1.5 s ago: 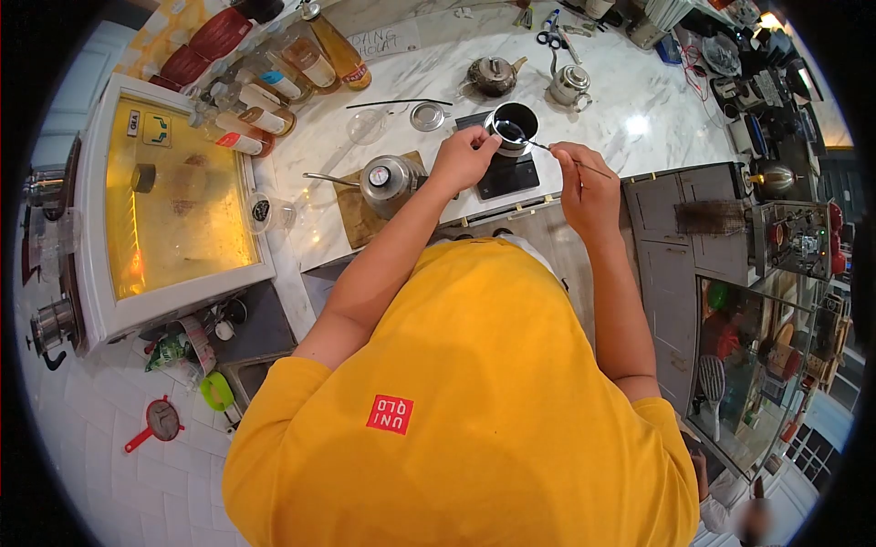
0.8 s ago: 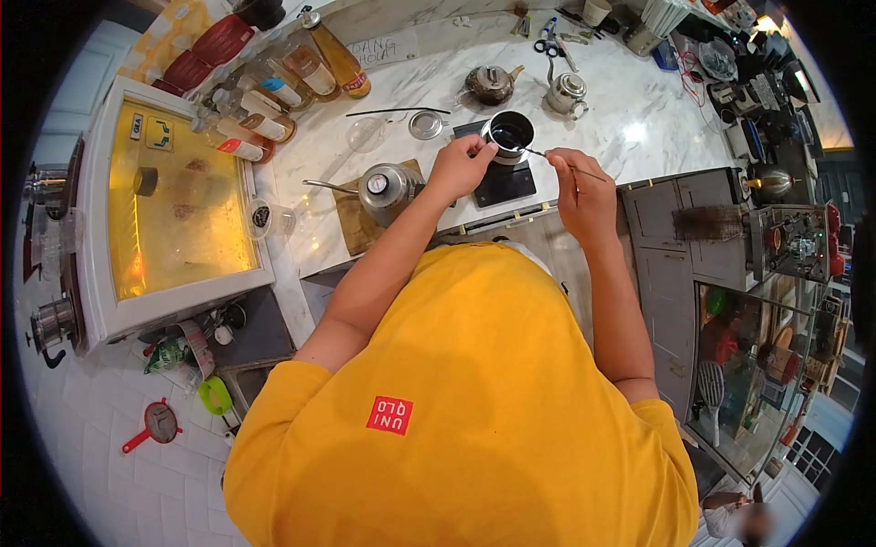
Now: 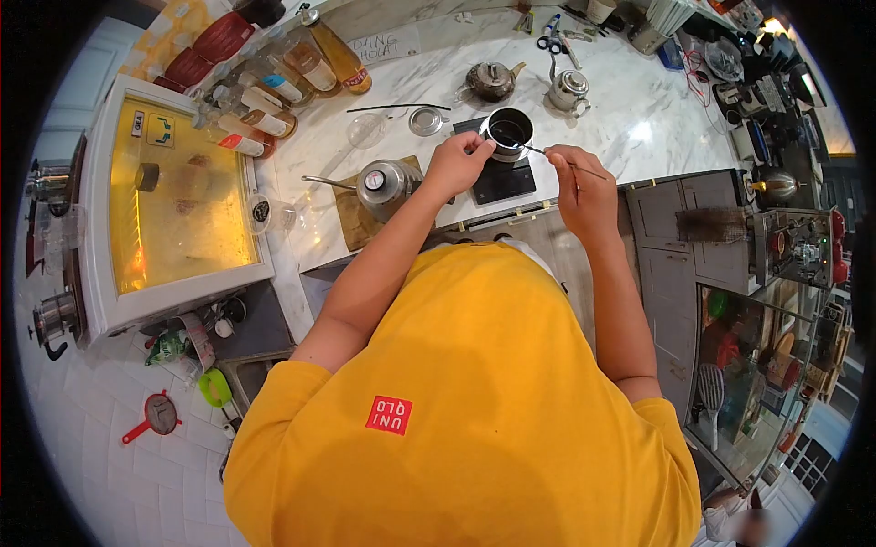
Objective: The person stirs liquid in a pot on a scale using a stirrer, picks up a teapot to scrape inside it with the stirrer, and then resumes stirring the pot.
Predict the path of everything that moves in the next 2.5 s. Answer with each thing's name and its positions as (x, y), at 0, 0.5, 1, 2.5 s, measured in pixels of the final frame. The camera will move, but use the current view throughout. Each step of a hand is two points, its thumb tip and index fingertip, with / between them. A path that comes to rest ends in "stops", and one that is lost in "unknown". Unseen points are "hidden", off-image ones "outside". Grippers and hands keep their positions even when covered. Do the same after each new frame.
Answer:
long thin metal stirrer: (560, 159) (560, 159) (560, 156) (581, 147)
right hand: (553, 159)/(551, 155) (554, 159)/(551, 155) (554, 154)/(553, 151) (584, 142)/(569, 141)

